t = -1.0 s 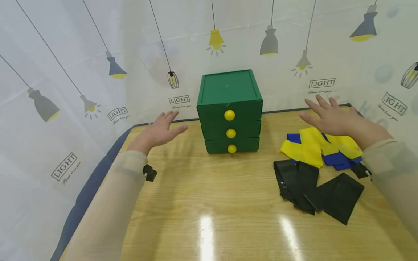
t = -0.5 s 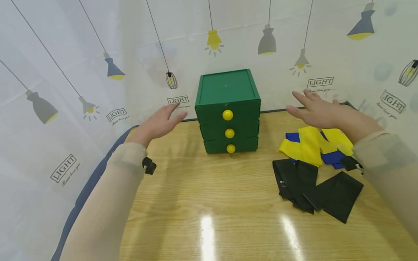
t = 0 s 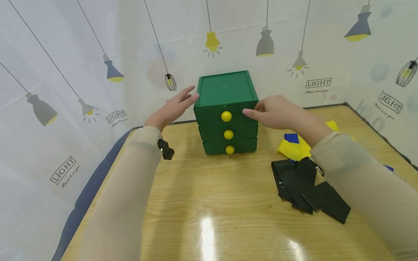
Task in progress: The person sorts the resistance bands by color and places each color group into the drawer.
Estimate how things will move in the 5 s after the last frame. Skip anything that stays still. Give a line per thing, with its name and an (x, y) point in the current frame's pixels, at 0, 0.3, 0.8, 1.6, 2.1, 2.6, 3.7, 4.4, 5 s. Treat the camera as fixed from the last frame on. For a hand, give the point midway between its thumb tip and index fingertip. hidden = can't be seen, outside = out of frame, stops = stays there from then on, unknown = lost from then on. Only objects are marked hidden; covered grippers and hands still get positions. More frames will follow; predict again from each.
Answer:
green drawer with yellow knob: (226, 113) (226, 113) (226, 112) (226, 115) (227, 125) (227, 132) stops
left hand: (198, 93) (204, 92) (209, 91) stops
right hand: (247, 115) (231, 123) (226, 125) (226, 127) (228, 136) (229, 147) (253, 167) (318, 155) (340, 173)

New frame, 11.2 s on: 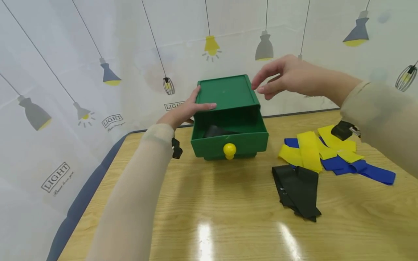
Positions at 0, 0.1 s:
right hand: (253, 92) (266, 89)

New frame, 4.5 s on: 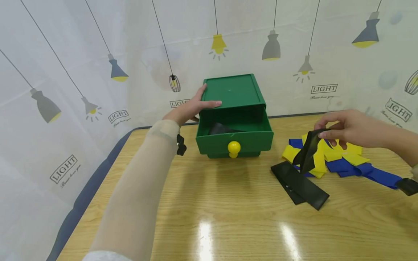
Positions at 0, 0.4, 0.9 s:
black resistance band: (308, 149) (308, 134) (297, 125)
right hand: (312, 133) (312, 113) (299, 101)

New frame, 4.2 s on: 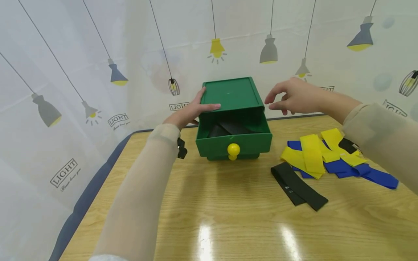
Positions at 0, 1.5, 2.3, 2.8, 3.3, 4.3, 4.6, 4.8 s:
black resistance band: (298, 186) (298, 186) (298, 186) (296, 184) (288, 178) (285, 132) (277, 118) (271, 114)
right hand: (265, 108) (275, 150) (275, 163) (275, 164) (275, 156) (283, 115) (276, 101) (268, 96)

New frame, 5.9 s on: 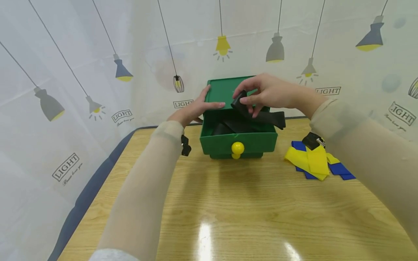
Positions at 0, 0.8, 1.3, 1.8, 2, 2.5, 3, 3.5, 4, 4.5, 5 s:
green drawer with yellow knob: (238, 138) (238, 138) (238, 138) (238, 138) (238, 138) (238, 138) (235, 138) (235, 138) (236, 131) (235, 125) (235, 120)
black resistance band: (258, 115) (233, 126) (228, 127) (228, 127) (228, 127) (228, 127) (228, 127) (228, 127) (228, 127) hidden hidden
right hand: (237, 102) (224, 120) (224, 121) (226, 116) (227, 119) (233, 145) (233, 149) (232, 147) (232, 139) (232, 131) (231, 126)

